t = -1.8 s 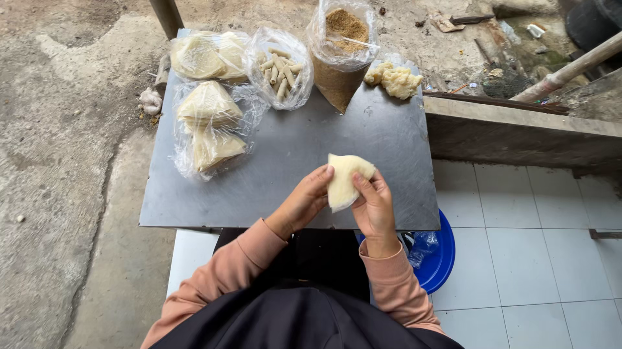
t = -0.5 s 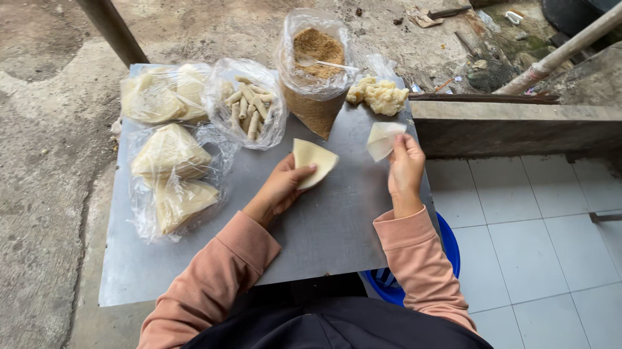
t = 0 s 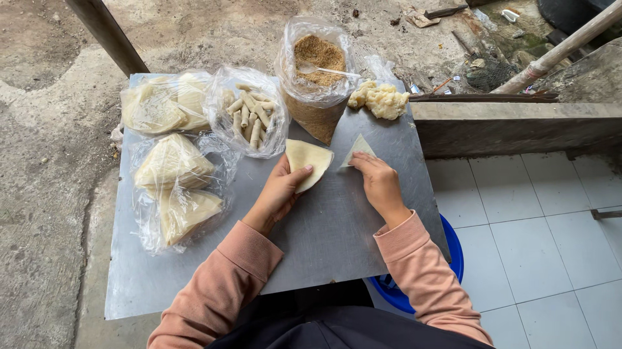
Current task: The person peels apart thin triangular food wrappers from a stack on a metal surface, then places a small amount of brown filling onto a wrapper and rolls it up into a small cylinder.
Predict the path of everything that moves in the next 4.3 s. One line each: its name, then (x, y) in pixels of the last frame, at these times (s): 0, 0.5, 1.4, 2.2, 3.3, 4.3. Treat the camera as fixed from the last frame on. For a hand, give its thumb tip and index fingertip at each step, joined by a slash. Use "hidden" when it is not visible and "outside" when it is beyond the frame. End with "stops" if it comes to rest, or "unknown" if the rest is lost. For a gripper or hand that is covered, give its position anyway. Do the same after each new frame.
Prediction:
stack of triangular wrappers: (307, 163) (308, 164) (311, 166) (319, 174) (326, 179) (322, 175)
thin triangular wrapper: hidden hidden hidden hidden (344, 163) (353, 152)
left hand: (310, 166)/(309, 149) (313, 168)/(311, 151) (316, 170)/(314, 154) (290, 153)/(326, 161) (330, 180)/(328, 164) (326, 180)/(326, 165)
right hand: (362, 163)/(352, 159) (358, 161)/(349, 158) (357, 153)/(349, 148) (332, 198)/(333, 176) (357, 160)/(354, 155) (354, 159)/(349, 153)

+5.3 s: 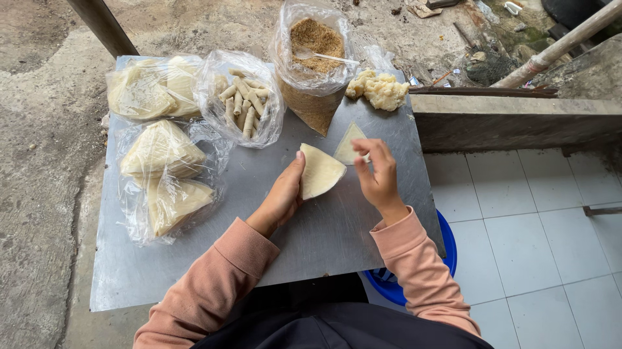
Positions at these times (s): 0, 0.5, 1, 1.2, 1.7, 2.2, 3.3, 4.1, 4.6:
thin triangular wrapper: hidden hidden (328, 171) (326, 169) (351, 148) stops
thin triangular wrapper: hidden hidden hidden hidden hidden hidden hidden (327, 168) (399, 132)
left hand: (298, 154)/(320, 158) (294, 152)/(329, 161) (304, 156)/(329, 162) (330, 185)/(328, 160) (325, 177)/(324, 158) (319, 173)/(314, 152) (318, 168)/(316, 151) (328, 179)/(321, 153) (321, 176)/(314, 152)
right hand: (347, 160)/(347, 146) (324, 197)/(323, 188) (332, 186)/(329, 184) (338, 177)/(336, 178) (361, 149)/(360, 144) (361, 157)/(354, 153) (347, 165)/(352, 150) (331, 190)/(333, 175) (386, 142)/(389, 138)

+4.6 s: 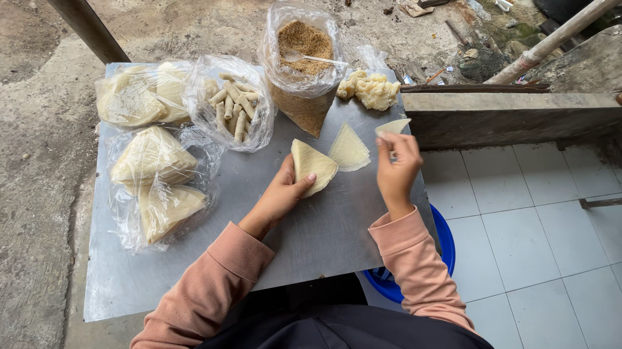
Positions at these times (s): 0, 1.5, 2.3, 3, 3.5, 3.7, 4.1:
thin triangular wrapper: (392, 129) (350, 152) (350, 152) hidden hidden hidden hidden
thin triangular wrapper: hidden hidden (386, 122) (348, 153) stops
left hand: (315, 176)/(308, 151) (288, 153)/(323, 162) (316, 173)/(312, 155) (315, 173)/(311, 154) (296, 156)/(314, 155) (286, 153)/(321, 157) (303, 161)/(326, 163)
right hand: (379, 140)/(382, 135) (322, 188)/(318, 183) (377, 137)/(380, 131) (351, 173)/(345, 167) (344, 179)/(346, 164) (329, 196)/(332, 178) (332, 187)/(329, 184)

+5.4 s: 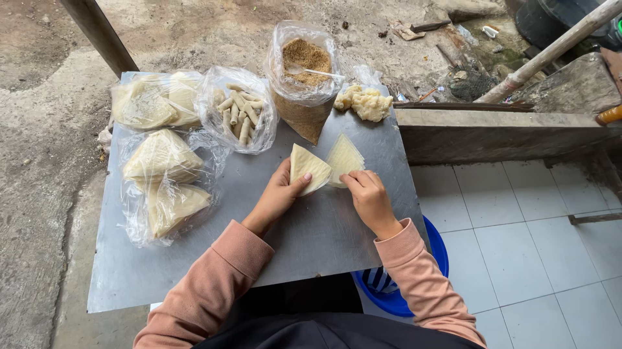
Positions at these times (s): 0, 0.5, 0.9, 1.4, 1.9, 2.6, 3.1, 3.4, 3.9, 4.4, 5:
stack of triangular wrappers: (308, 169) (311, 168) (312, 169) (319, 177) (318, 175) (321, 178) (312, 169) (312, 169) (315, 174) (322, 176) (313, 169)
thin triangular wrapper: hidden hidden hidden hidden (321, 178) (331, 178) (346, 166) stops
thin triangular wrapper: hidden hidden hidden hidden hidden hidden hidden hidden hidden (325, 179) (374, 145)
left hand: (310, 174)/(308, 157) (310, 172)/(309, 157) (302, 164)/(311, 159) (309, 169)/(326, 170) (329, 195)/(326, 167) (324, 184)/(326, 169) (313, 173)/(309, 157) (313, 174)/(309, 158) (296, 162)/(312, 163) (328, 192)/(327, 166) (314, 175)/(311, 158)
right hand: (351, 181)/(343, 175) (348, 184)/(341, 179) (340, 188)/(341, 177) (325, 190)/(323, 185) (328, 190)/(326, 188) (331, 184)/(332, 177) (357, 176)/(351, 170) (352, 182)/(345, 175) (339, 188)/(343, 170) (334, 187)/(333, 185) (372, 163)/(370, 157)

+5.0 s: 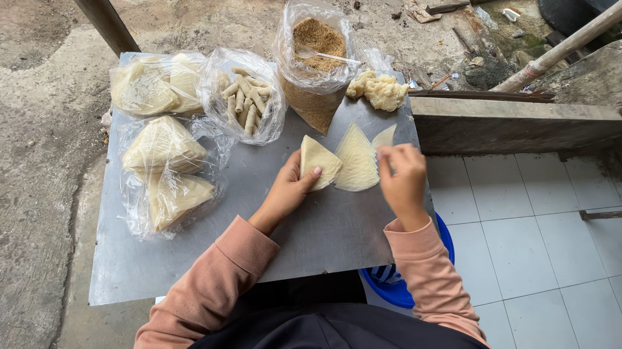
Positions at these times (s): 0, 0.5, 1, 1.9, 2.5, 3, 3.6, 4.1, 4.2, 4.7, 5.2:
stack of triangular wrappers: (319, 163) (318, 162) (319, 162) (329, 176) (318, 164) (319, 164) (333, 178) (334, 179) (335, 179) (321, 162) (319, 162)
thin triangular wrapper: (384, 139) (354, 165) (355, 162) (355, 162) hidden hidden hidden hidden hidden hidden hidden
thin triangular wrapper: hidden hidden hidden (334, 178) (355, 172) (354, 173) (359, 168) (359, 168) (359, 168) hidden hidden
thin triangular wrapper: hidden hidden hidden hidden hidden hidden hidden (338, 188) (339, 185) (356, 177) (354, 177)
left hand: (319, 169)/(317, 151) (318, 169)/(315, 150) (317, 166)/(317, 151) (334, 189)/(336, 162) (317, 169)/(315, 153) (319, 170)/(317, 152) (315, 166)/(338, 168) (336, 196)/(340, 167) (337, 195)/(341, 169) (320, 170)/(318, 149) (319, 170)/(316, 150)
right hand: (380, 158)/(379, 151) (358, 185)/(352, 178) (350, 189)/(351, 178) (337, 193)/(338, 189) (366, 179)/(364, 175) (357, 194)/(351, 188) (336, 205)/(337, 195) (339, 206)/(344, 197) (340, 202)/(344, 195) (370, 185)/(366, 178) (360, 199)/(356, 192)

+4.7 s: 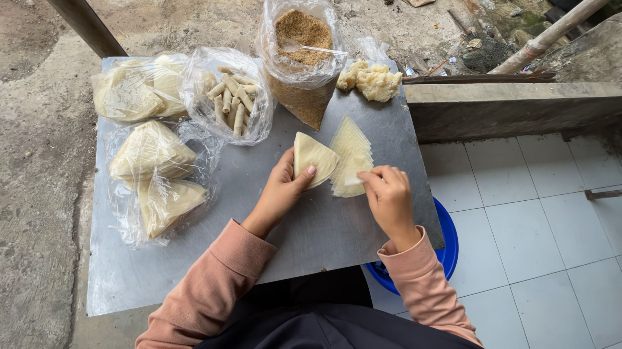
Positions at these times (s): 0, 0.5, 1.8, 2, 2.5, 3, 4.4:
stack of triangular wrappers: (314, 159) (312, 160) (331, 179) (331, 179) (332, 178) (331, 180) (316, 163)
thin triangular wrapper: hidden hidden hidden hidden (337, 182) (336, 182) (351, 178)
left hand: (313, 167)/(311, 146) (312, 168)/(309, 147) (329, 207)/(336, 167) (333, 206)/(337, 167) (333, 208)/(337, 166) (332, 205)/(335, 165) (314, 176)/(310, 147)
right hand: (365, 180)/(361, 173) (356, 194)/(351, 188) (337, 200)/(333, 193) (335, 207)/(334, 198) (334, 205)/(333, 199) (335, 201)/(338, 197) (355, 198)/(349, 193)

